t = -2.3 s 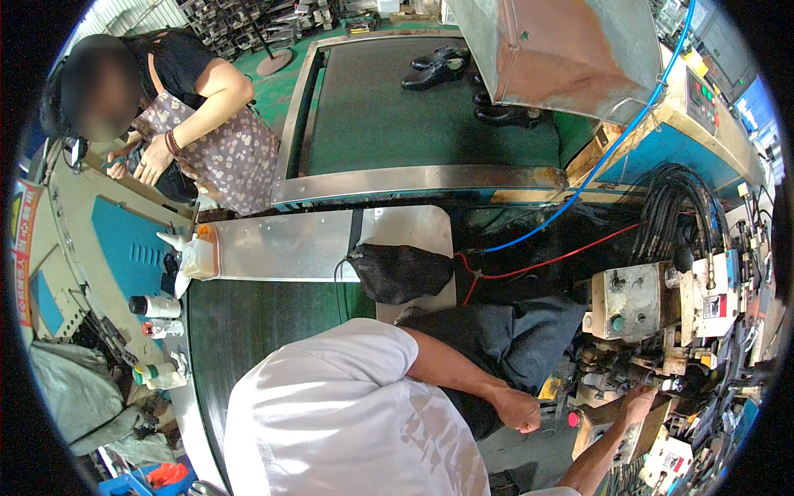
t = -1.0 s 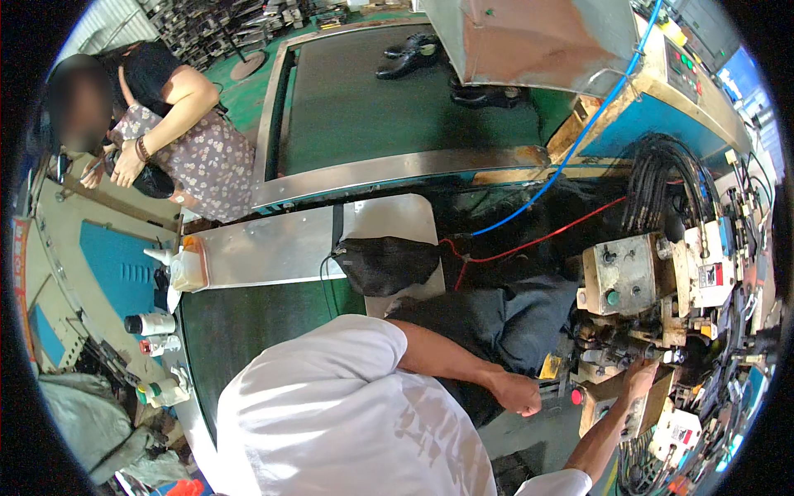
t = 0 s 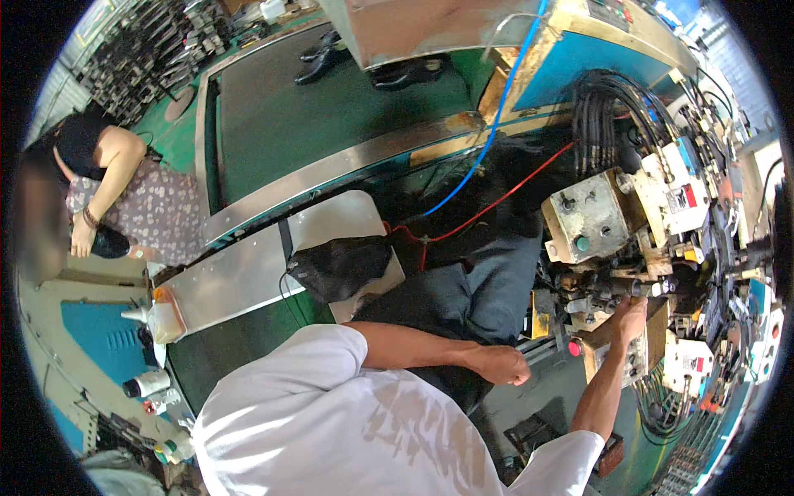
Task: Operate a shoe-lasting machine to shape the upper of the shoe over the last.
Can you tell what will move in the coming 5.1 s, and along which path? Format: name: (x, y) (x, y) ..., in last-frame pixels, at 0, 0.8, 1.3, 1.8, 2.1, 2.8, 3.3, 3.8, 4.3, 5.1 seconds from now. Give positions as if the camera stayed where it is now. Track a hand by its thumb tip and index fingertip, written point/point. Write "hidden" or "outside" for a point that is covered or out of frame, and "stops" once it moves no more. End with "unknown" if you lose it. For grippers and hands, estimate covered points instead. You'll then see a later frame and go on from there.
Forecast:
left hand: (512, 383)/(513, 379) (522, 383)/(524, 381) (522, 385)/(524, 384) (531, 388)/(531, 384) (526, 380)/(524, 374) (520, 380)/(521, 379) (518, 381)/(520, 382) (518, 383)/(516, 384) (518, 382)/(517, 383) (527, 380)/(527, 377)
right hand: (628, 296)/(637, 300) (641, 297)/(645, 290) (640, 296)/(652, 295) (650, 309)/(659, 310) (635, 294)/(643, 295) (639, 296)/(657, 291) (633, 294)/(648, 293) (638, 302)/(647, 306) (635, 297)/(647, 298) (639, 292)/(647, 293)

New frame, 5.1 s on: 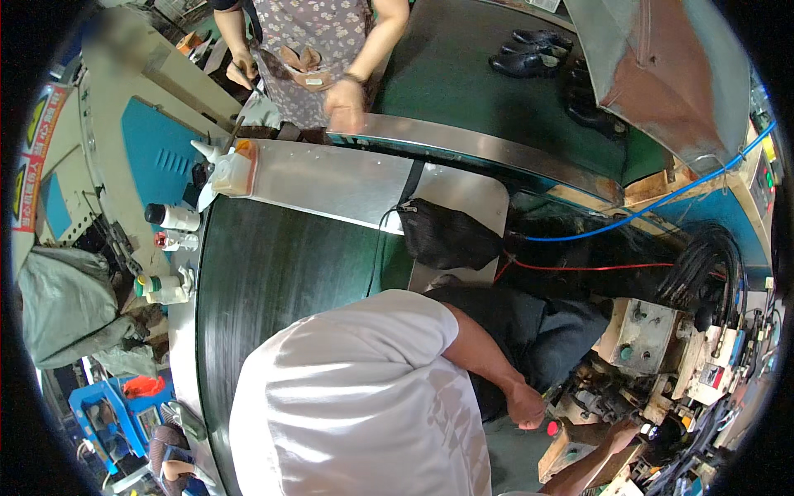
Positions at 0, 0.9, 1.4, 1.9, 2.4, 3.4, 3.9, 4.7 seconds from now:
left hand: (517, 428)/(518, 426) (511, 428)/(510, 430) (515, 434)/(512, 435) (512, 433)/(510, 434) (493, 440)/(496, 436) (486, 387)/(487, 394) (467, 395)/(471, 405) (471, 442)/(464, 448)
right hand: (631, 419)/(635, 424) (630, 413)/(631, 422) (630, 420)/(643, 423) (624, 420)/(635, 422) (618, 423)/(629, 431) (616, 410)/(620, 414) (611, 409)/(613, 412) (333, 386)/(312, 404)

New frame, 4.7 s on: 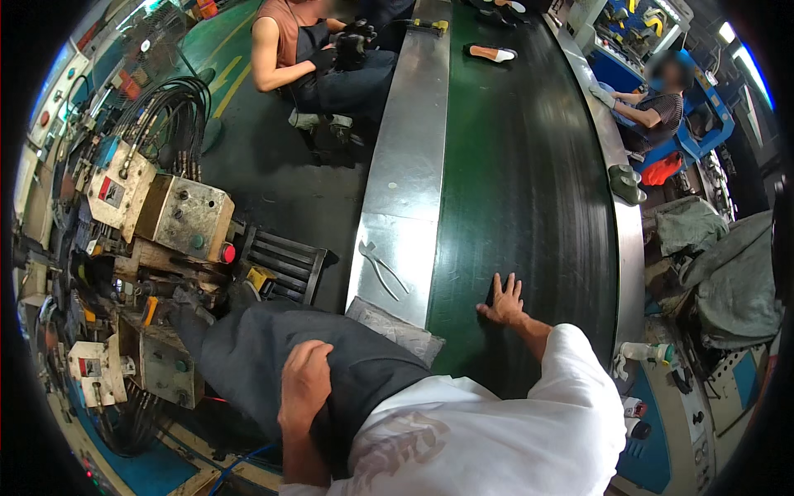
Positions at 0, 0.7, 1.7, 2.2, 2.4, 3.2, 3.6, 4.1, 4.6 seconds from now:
left hand: (322, 359)/(328, 349) (251, 297)/(253, 292) (263, 289)/(265, 283) stops
right hand: (477, 306)/(498, 273) (472, 320)/(497, 283) (465, 316)/(499, 284) (465, 318)/(496, 285) (464, 318)/(497, 287) (464, 321)/(497, 290) stops

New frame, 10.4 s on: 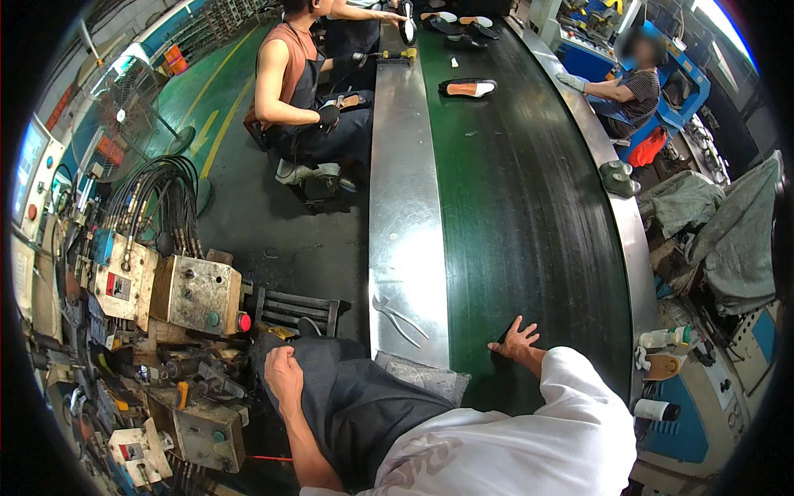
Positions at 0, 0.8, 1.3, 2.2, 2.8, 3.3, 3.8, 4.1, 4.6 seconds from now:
right hand: (490, 347)/(524, 319) (490, 350)/(524, 321) (491, 351)/(527, 322) (496, 325)/(498, 330) (493, 336)/(499, 335) (493, 337)/(496, 333) (494, 337)/(498, 334) (494, 340)/(498, 337) (494, 343)/(497, 340)

